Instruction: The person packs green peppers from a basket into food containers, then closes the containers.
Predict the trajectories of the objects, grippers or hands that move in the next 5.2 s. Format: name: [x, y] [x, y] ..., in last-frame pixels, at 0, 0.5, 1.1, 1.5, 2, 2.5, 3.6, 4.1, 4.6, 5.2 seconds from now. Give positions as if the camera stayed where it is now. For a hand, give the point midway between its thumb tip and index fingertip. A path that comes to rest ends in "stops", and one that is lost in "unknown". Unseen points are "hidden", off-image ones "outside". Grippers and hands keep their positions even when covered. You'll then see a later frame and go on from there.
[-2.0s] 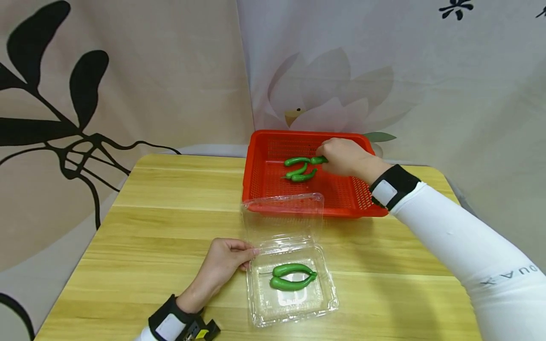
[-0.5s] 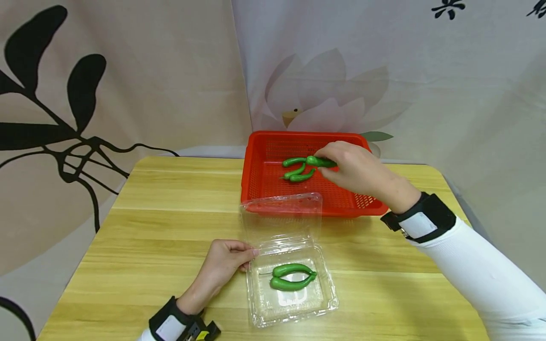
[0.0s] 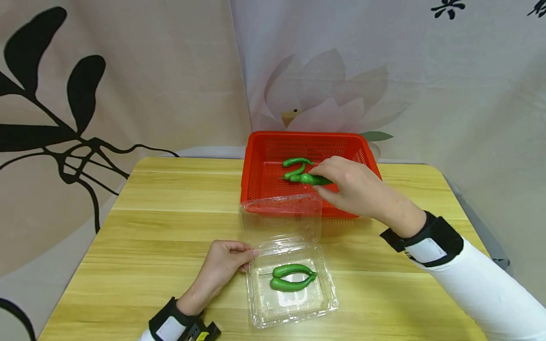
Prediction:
green pepper: [319, 180] [304, 226] [292, 272] [290, 288] [287, 297] [286, 300] [297, 296] stops
right hand: [308, 186] [294, 231] [288, 274] [290, 293] [289, 301] [292, 302] [284, 280] [282, 239] [288, 196] [294, 155]

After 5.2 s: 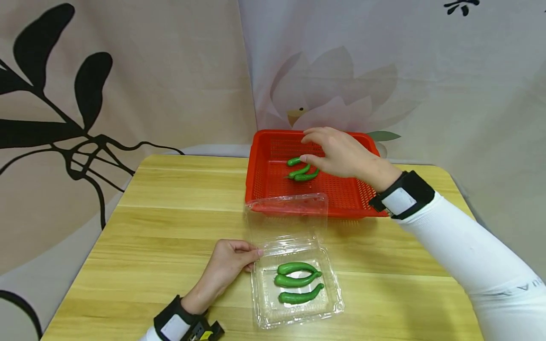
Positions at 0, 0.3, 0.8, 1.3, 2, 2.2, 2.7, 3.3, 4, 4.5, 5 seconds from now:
pair of green peppers: [303, 174] [303, 174] [303, 174] [303, 174] [297, 175] [297, 174] [297, 175] [300, 172] [311, 150] [311, 149] [308, 174]
right hand: [299, 154] [299, 154] [300, 165] [298, 173] [298, 180] [298, 180] [300, 179] [303, 178] [311, 159] [311, 158] [311, 172]

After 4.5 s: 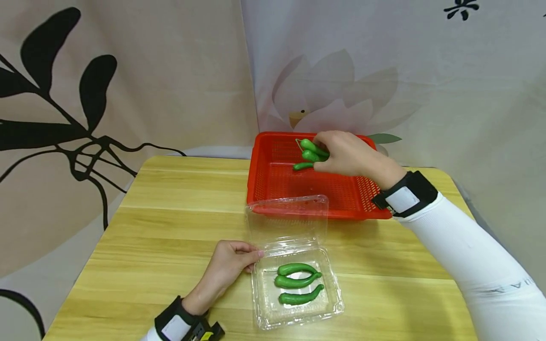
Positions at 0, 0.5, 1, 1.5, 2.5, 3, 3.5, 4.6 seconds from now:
pair of green peppers: [315, 152] [316, 167] [316, 192] [308, 232] [295, 276] stops
right hand: [312, 160] [312, 174] [311, 198] [305, 236] [292, 279] [293, 283] [293, 286] [287, 261]

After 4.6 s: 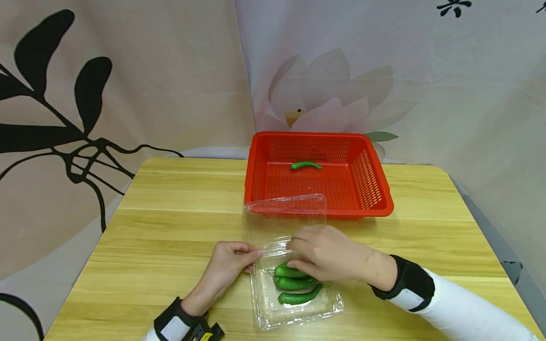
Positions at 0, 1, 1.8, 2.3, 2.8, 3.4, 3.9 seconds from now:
green pepper: [306, 165] [306, 165] [306, 165] [306, 165] [291, 166] [297, 161] [297, 145]
right hand: [285, 260] [286, 153] [290, 151] [291, 164] [296, 171] [304, 170] [303, 154]

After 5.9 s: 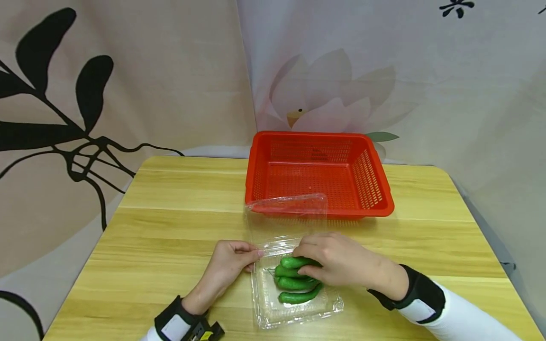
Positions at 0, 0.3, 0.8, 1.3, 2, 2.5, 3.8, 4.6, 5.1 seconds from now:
clear plastic clamshell container: [293, 266] [294, 266] [293, 266] [294, 266] [292, 266] [293, 264] [299, 261] [303, 258] [308, 262]
green pepper: [299, 262] [299, 283] [296, 299] [295, 307] [314, 279] stops
left hand: [260, 253] [259, 253] [259, 253] [259, 253] [258, 251] [258, 249] [264, 243] [262, 239] [256, 233]
right hand: [292, 267] [293, 286] [295, 305] [297, 305] [299, 288] [305, 269] [330, 200] [338, 210] [345, 233]

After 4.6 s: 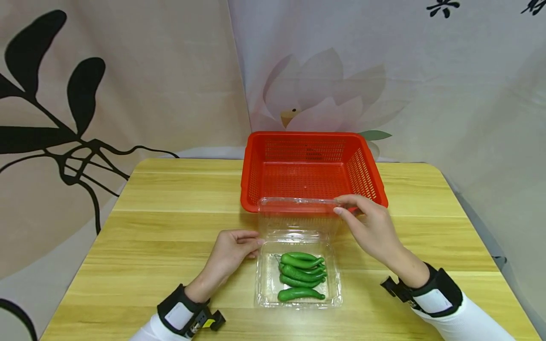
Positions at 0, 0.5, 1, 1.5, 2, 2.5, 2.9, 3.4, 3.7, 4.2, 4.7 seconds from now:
left hand: [258, 238] [251, 233] [251, 241] [257, 253] [265, 265] [266, 270] [268, 268] stops
right hand: [332, 208] [339, 230] [344, 251] [343, 275] [344, 280] [341, 280] [347, 263] [346, 266] [343, 273] [342, 278] [343, 279]

